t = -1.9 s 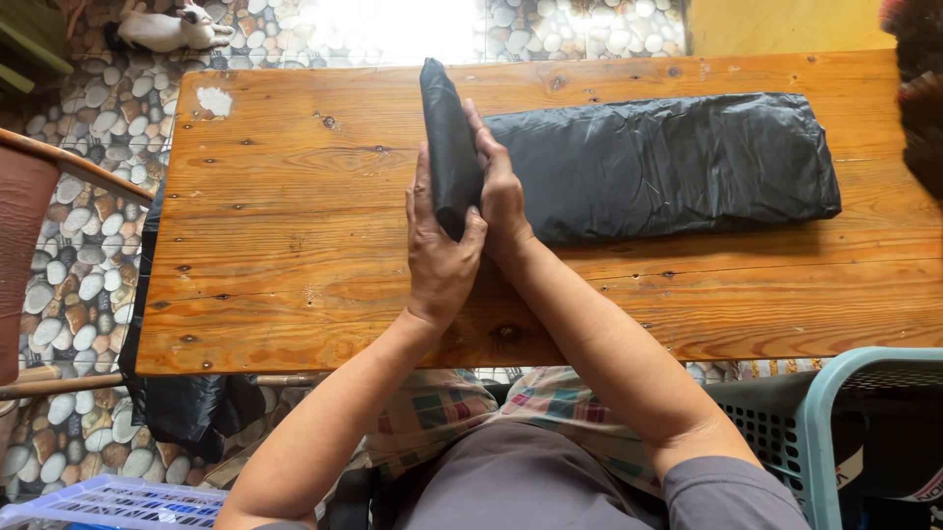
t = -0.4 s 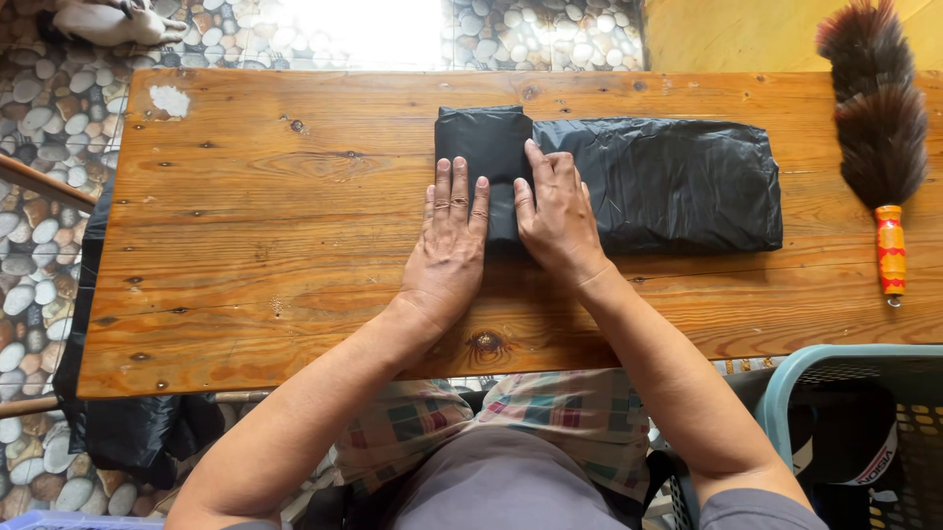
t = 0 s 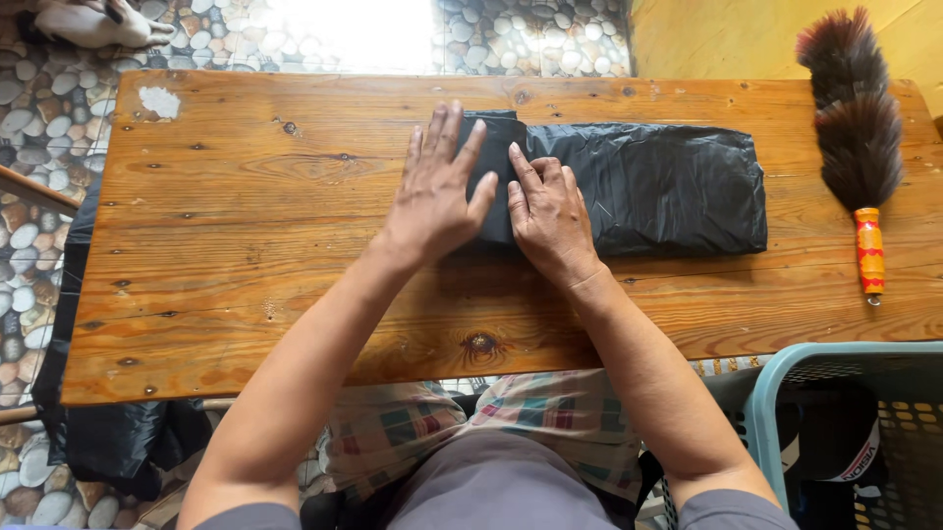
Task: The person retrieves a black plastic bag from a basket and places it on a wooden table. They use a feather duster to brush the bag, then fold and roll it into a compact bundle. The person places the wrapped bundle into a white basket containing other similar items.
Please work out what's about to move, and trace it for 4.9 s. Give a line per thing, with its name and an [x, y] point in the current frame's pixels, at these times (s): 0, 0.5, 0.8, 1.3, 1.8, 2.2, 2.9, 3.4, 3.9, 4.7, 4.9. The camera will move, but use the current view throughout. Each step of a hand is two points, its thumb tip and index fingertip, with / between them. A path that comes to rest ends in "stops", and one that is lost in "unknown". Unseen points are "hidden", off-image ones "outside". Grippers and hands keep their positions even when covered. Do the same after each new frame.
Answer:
folded black plastic bag: [604, 185] [598, 184] [598, 183] [589, 193] [586, 194] [585, 194] [589, 191] [595, 198] [585, 197] stops
left hand: [497, 182]/[484, 128] [449, 118]/[414, 124] [458, 115]/[449, 133] [449, 131]/[416, 127] [492, 178]/[478, 142] [491, 176]/[479, 140] [508, 192]/[480, 147] [493, 196]/[479, 151] [474, 189]/[451, 123] [433, 149]/[416, 143] [432, 149]/[415, 141]
right hand: [513, 186]/[510, 147] [517, 186]/[517, 145] [520, 188]/[520, 147] [496, 198]/[504, 156] [512, 279]/[530, 184] [511, 263]/[528, 191] [514, 263]/[515, 200] [476, 184]/[486, 138] [470, 181]/[480, 136] [455, 196]/[466, 147] [447, 204]/[453, 158]

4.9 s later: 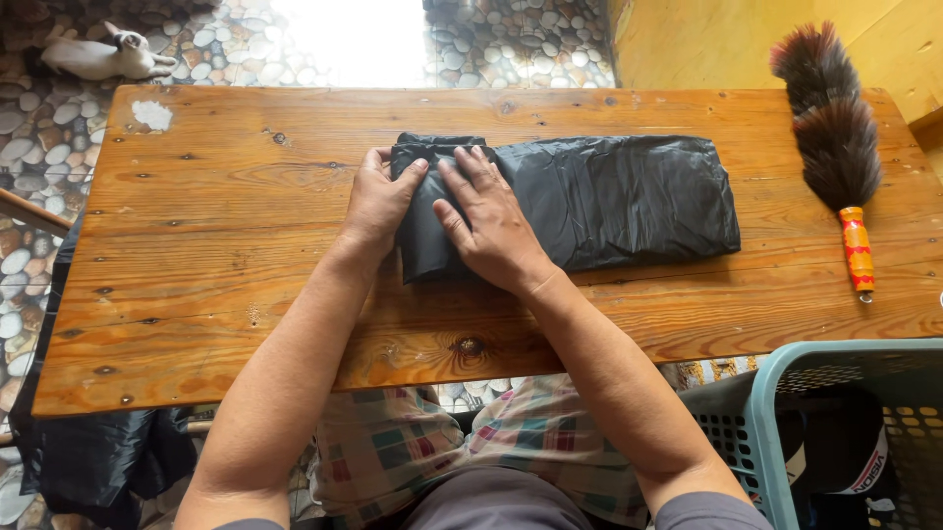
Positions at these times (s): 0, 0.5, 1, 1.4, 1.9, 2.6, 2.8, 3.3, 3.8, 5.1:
folded black plastic bag: [564, 203] [565, 193] [567, 191] [568, 195] [547, 192] [552, 190] [554, 194] [543, 203] [551, 216] [470, 210]
left hand: [420, 160]/[404, 153] [417, 131]/[417, 134] [428, 135]/[427, 136] [453, 153]/[441, 138] [428, 150]/[410, 153] [475, 184]/[456, 151] [481, 190]/[468, 157] [500, 285]/[469, 186] [485, 294]/[464, 202] [462, 259]/[432, 183]
right hand: [434, 208]/[440, 164] [491, 175]/[511, 145] [494, 171]/[503, 149] [496, 163]/[509, 140] [444, 211]/[445, 168] [476, 196]/[458, 161] [527, 207]/[523, 173] [713, 249]/[710, 246] [632, 226]/[646, 240] [516, 273]/[487, 210]

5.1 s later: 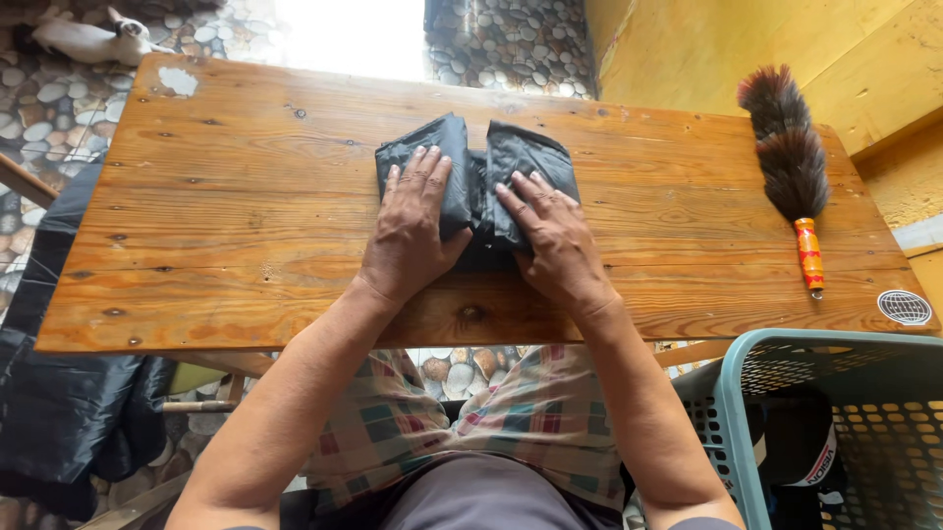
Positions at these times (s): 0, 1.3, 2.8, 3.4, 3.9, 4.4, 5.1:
left hand: [467, 234]/[448, 158] [494, 260]/[471, 187] [513, 273]/[468, 184] [509, 257]/[478, 187] [506, 252]/[478, 187] [502, 258]/[478, 189] [479, 225]/[477, 186]
right hand: [515, 253]/[495, 188] [486, 199]/[483, 162] [571, 253]/[578, 201] [555, 265]/[553, 209] [540, 260]/[515, 221] [509, 201]/[506, 168] [487, 195]/[496, 158]

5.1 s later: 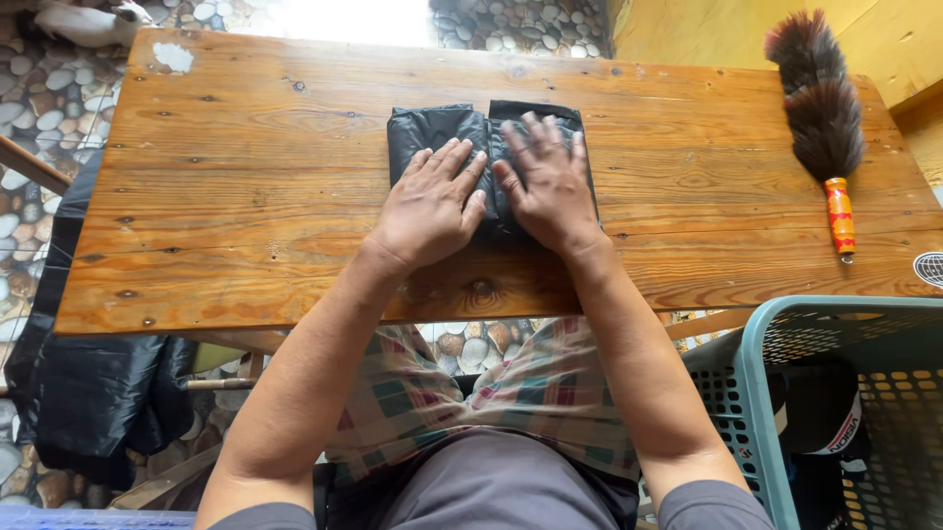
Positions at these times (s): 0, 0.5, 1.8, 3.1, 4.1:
folded black plastic bag: [489, 168] [490, 169] [499, 168] [458, 146] [500, 173]
left hand: [486, 198]/[483, 157] [483, 196]/[483, 158] [512, 233]/[499, 173] [433, 147]/[452, 152] [454, 156]/[439, 143]
right hand: [493, 166]/[502, 127] [578, 243]/[604, 177] [614, 185]/[608, 183] [479, 219]/[482, 146] [503, 195]/[532, 171]

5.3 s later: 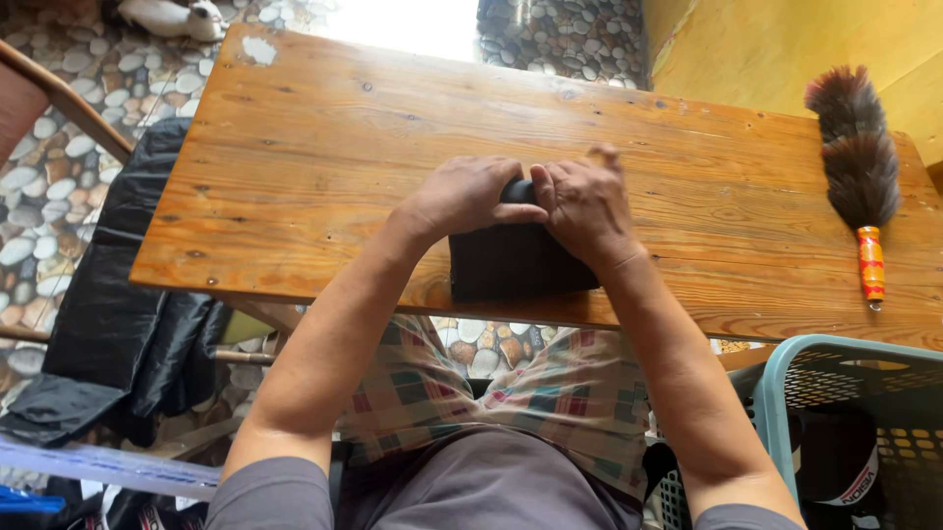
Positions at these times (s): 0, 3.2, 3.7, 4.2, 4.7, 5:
folded black plastic bag: [519, 250] hidden hidden [504, 178] [585, 189] [609, 189]
black pouch with blue zipper: hidden outside outside [18, 347] [373, 181] [404, 172]
left hand: [544, 217]/[516, 191] outside outside [40, 350]/[20, 349] [473, 187]/[458, 175] [583, 131]/[532, 112]

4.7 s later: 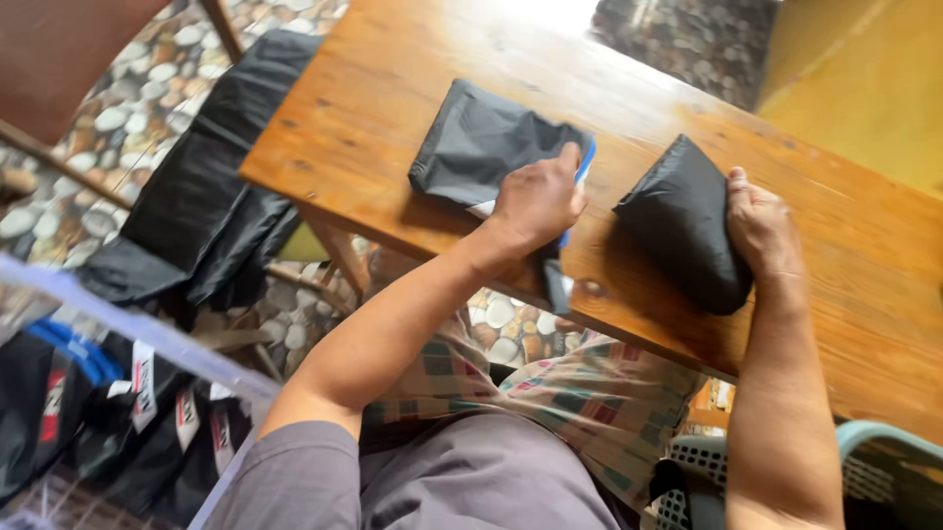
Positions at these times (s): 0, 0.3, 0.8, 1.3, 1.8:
folded black plastic bag: [685, 221] [717, 230] [728, 248] [742, 238] [727, 220]
black pouch with blue zipper: [489, 155] [522, 154] [522, 154] [512, 153] [556, 125]
left hand: [579, 188]/[567, 172] [739, 165]/[673, 129] [729, 208]/[713, 185] [617, 170]/[598, 135] [659, 101]/[640, 97]
right hand: [733, 172]/[729, 221] [788, 179]/[760, 192] [721, 223]/[734, 188] [760, 200]/[764, 193] [761, 197]/[766, 149]

